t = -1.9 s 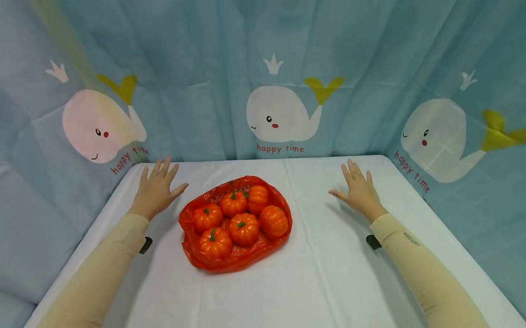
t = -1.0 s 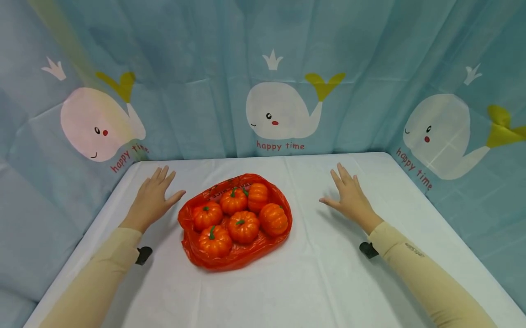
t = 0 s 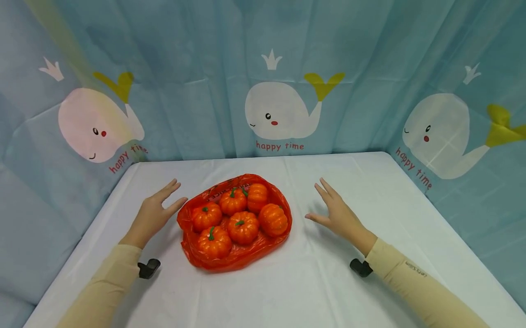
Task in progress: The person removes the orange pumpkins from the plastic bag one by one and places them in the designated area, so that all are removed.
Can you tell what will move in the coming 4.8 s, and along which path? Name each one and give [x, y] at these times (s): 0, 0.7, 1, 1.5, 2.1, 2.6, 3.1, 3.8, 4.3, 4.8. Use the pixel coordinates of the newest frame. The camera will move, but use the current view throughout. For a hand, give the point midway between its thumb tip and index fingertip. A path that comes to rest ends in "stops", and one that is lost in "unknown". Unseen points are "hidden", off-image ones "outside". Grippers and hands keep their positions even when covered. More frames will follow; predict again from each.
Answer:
small orange pumpkin: [273, 220] [273, 220] [273, 220] [273, 220] [273, 220] [273, 218] [273, 218] [273, 217] [277, 213] [289, 206]
left hand: [175, 192] [179, 194] [181, 195] [182, 196] [184, 199] stops
right hand: [307, 201] [294, 211] [288, 214] [280, 217] [272, 219] [270, 218] [268, 218] [270, 216] [275, 212] [289, 204]

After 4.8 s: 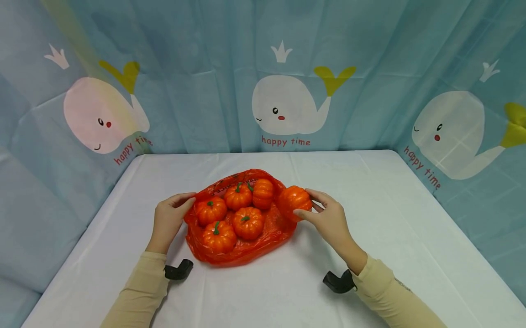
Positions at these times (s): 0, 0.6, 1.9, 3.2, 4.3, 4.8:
small orange pumpkin: [295, 203] [311, 197] [327, 188] [331, 188] [328, 190] [327, 191]
right hand: [295, 201] [312, 196] [327, 184] stops

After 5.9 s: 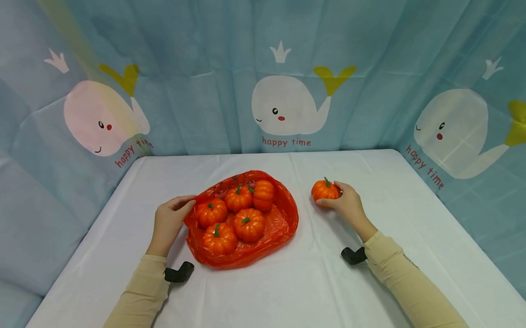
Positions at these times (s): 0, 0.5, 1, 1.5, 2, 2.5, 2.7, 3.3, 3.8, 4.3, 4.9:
right hand: [324, 191] [322, 194] [323, 190] [307, 200] [284, 209] [265, 216] [258, 220] [248, 223] stops

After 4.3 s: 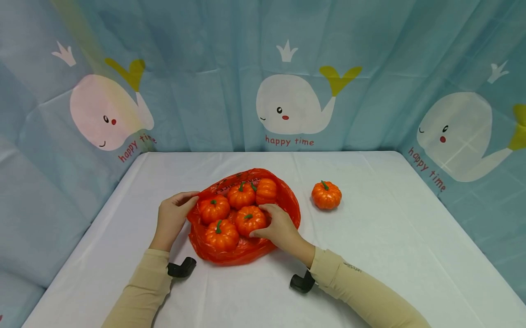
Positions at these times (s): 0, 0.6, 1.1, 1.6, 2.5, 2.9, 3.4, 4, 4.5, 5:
small orange pumpkin: [251, 221] [251, 222] [256, 221] [267, 216] [296, 208] [312, 204] [333, 201] [354, 194] [364, 191] [364, 191]
right hand: [248, 221] [248, 222] [253, 220] [266, 215] [297, 208] [312, 206] [335, 203] [358, 193] [368, 190] [367, 189]

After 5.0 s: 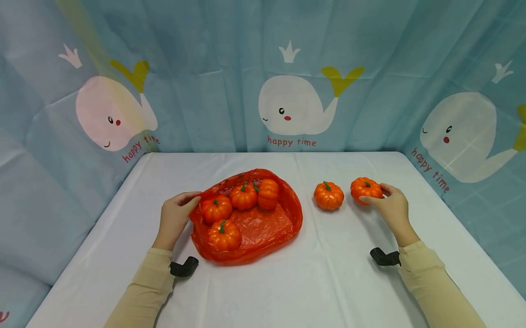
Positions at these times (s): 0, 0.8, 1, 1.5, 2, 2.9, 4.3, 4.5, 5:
right hand: [370, 190] [368, 193] [368, 193] [369, 192] [347, 181] [281, 190] [262, 195] [263, 197] [266, 198]

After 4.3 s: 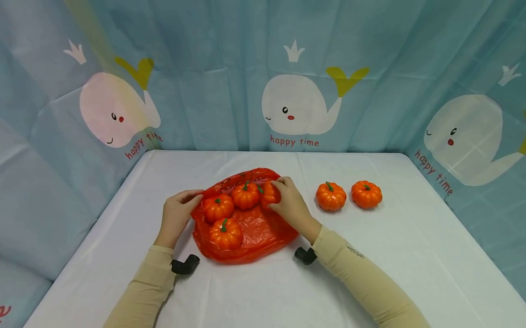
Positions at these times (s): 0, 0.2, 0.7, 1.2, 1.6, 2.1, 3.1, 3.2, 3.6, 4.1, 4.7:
small orange pumpkin: [270, 195] [270, 195] [272, 197] [275, 197] [278, 197] [287, 197] [322, 193] [327, 192] [344, 191] [364, 189] [387, 185]
right hand: [264, 194] [265, 196] [268, 198] [270, 197] [275, 198] [285, 198] [323, 192] [328, 192] [346, 191] [369, 189] [395, 185]

